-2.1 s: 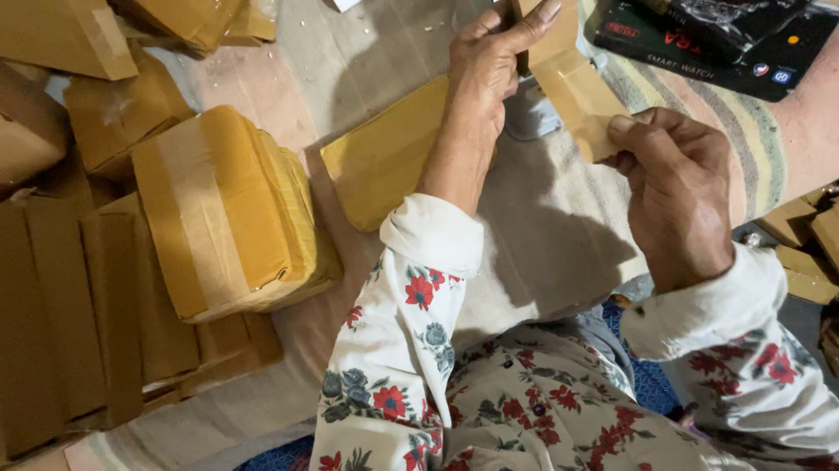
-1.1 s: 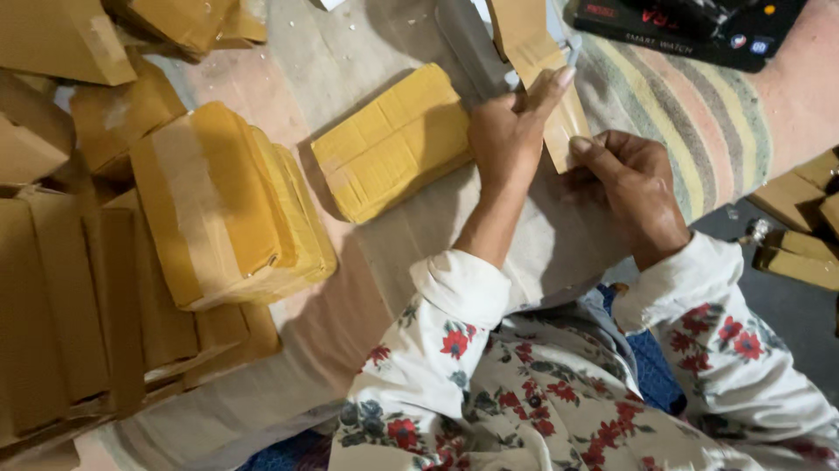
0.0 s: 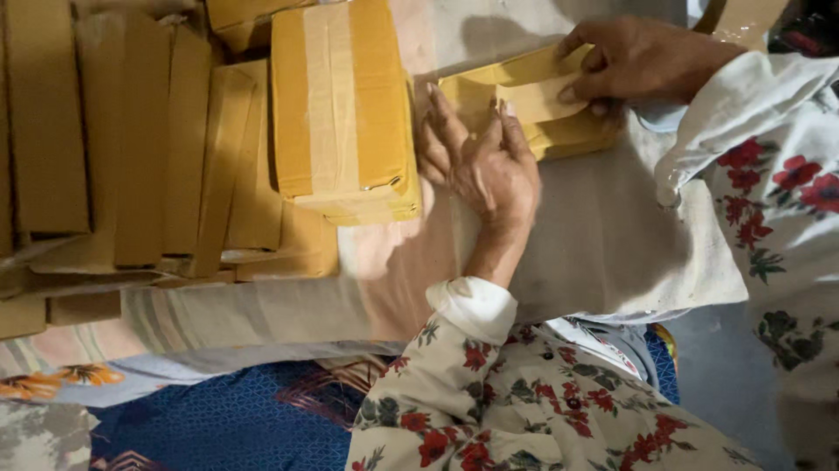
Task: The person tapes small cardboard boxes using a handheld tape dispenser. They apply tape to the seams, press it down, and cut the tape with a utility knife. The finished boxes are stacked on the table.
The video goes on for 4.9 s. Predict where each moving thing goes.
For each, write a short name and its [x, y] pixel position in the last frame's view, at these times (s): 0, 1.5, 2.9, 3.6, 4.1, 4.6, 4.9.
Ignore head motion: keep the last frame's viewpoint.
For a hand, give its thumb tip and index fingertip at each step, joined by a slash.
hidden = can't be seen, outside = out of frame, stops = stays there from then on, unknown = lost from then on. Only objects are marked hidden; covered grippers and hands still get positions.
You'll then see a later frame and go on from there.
roll of brown packing tape: [741, 18] [741, 18] [741, 18] [741, 18] [741, 18] [738, 10] outside
long strip of brown tape: [539, 101] [552, 91] [559, 102] [539, 102] [546, 91] stops
short strip of brown tape: hidden hidden hidden hidden hidden [733, 71] [780, 77]
left hand: [511, 112]/[500, 101] [520, 107]/[509, 89] [446, 144]/[438, 114] [445, 148]/[439, 116] [552, 144]/[543, 118] outside [752, 14]/[724, 12]
right hand: [568, 93]/[571, 69] [581, 84]/[598, 52] [478, 182]/[492, 81] [506, 176]/[565, 64] [813, 134]/[813, 138] [757, 57]/[752, 62] [796, 75]/[791, 85]

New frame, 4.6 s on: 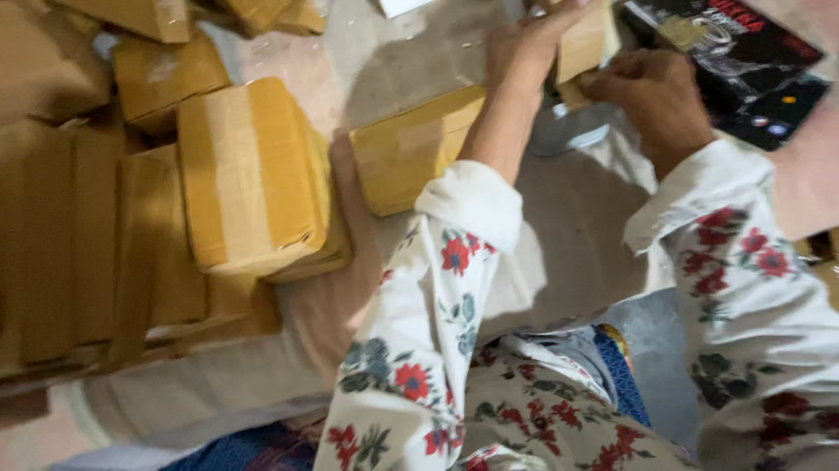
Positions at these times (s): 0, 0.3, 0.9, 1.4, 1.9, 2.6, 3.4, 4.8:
roll of brown packing tape: [581, 37] [591, 23] [586, 29] [600, 37] [586, 43] [576, 29] stops
short strip of brown tape: [575, 92] [605, 93] [609, 104] [608, 118] [606, 129] [610, 142] [517, 225] [427, 176]
left hand: [581, 4]/[563, 28] [590, 39]/[574, 38] [595, 39]/[581, 47] [604, 68]/[598, 44] [593, 62]/[585, 52] [615, 112]/[598, 150] [500, 221]/[494, 207] [386, 178]/[385, 161]
right hand: [587, 79]/[589, 82] [614, 91]/[616, 99] [624, 118]/[623, 134] [615, 134]/[627, 146] [608, 147]/[617, 159] [611, 148]/[619, 160] [528, 225]/[524, 186] [453, 183]/[456, 111]

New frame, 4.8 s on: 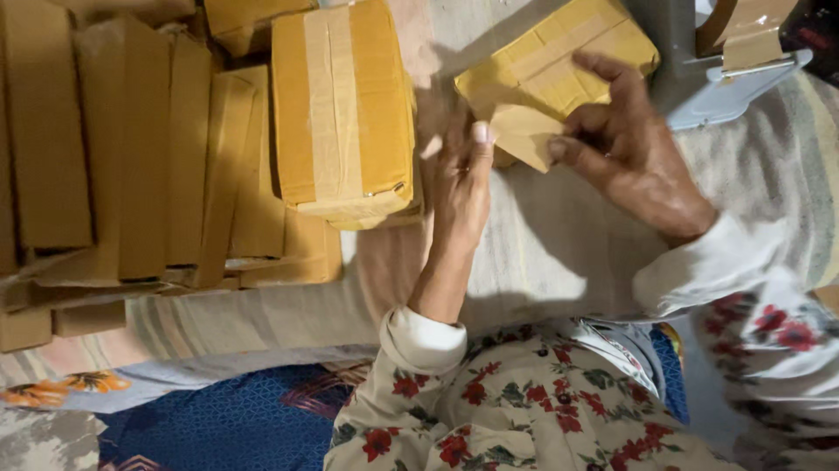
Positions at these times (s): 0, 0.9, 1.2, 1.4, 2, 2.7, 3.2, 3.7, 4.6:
small yellow cardboard box: [557, 68] [557, 68] [557, 68] [557, 68] [492, 69] [513, 143] [513, 143] [513, 143] [520, 144]
long strip of brown tape: [561, 48] [561, 48] [561, 48] [561, 48] [561, 48] [561, 48] [561, 48] [561, 48] [520, 163]
short strip of brown tape: [526, 136] [596, 198] [586, 123] [543, 20] [538, 19] [500, 71] [500, 73] [499, 81] [507, 74]
left hand: [480, 130]/[475, 113] [519, 164]/[540, 165] [506, 172]/[503, 164] [522, 174]/[527, 169] [487, 67]/[428, 71] [463, 146]/[431, 118] [496, 106]/[464, 60] [508, 104]/[454, 73] [485, 104]/[475, 66]
right hand: [558, 147]/[582, 65] [623, 186]/[579, 67] [620, 130]/outside [580, 37]/outside [564, 28]/outside [524, 60]/outside [520, 63]/outside [544, 45]/outside [505, 100]/[525, 50]

